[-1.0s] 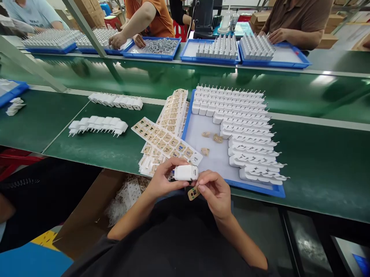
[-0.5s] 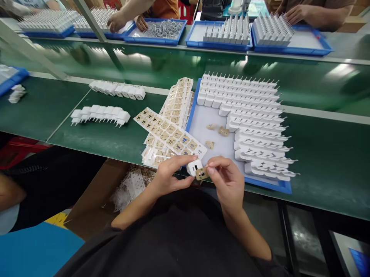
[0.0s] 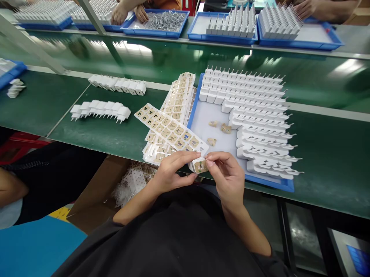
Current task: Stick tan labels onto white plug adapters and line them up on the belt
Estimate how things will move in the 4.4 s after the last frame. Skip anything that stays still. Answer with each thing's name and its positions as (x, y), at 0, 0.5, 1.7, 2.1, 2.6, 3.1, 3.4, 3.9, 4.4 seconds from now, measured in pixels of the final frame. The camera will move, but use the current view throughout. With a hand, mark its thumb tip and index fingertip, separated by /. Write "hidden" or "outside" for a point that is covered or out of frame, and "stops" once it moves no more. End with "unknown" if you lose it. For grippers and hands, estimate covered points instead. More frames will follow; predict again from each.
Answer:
white plug adapter: (195, 164) (194, 165) (195, 162) (169, 148) (129, 111) (132, 116) stops
tan label: (201, 166) (199, 166) (198, 168) (211, 172) (224, 129) stops
sheet of tan labels: (171, 131) (171, 131) (171, 131) (171, 131) (171, 131) (172, 135) (173, 139) (175, 140) (179, 135)
left hand: (195, 171)/(204, 155) (195, 171)/(204, 156) (196, 170)/(200, 161) (172, 154)/(170, 140) (134, 112)/(130, 107) (178, 137)/(181, 129) (195, 138)/(198, 134) (198, 138)/(198, 138) (213, 138)/(216, 130)
right hand: (209, 161)/(209, 161) (204, 163)/(206, 162) (204, 161)/(201, 159) (215, 163)/(214, 162) (222, 140)/(221, 134) (200, 145)/(198, 137) (204, 149)/(201, 140) (203, 145)/(199, 144) (221, 174)/(219, 175)

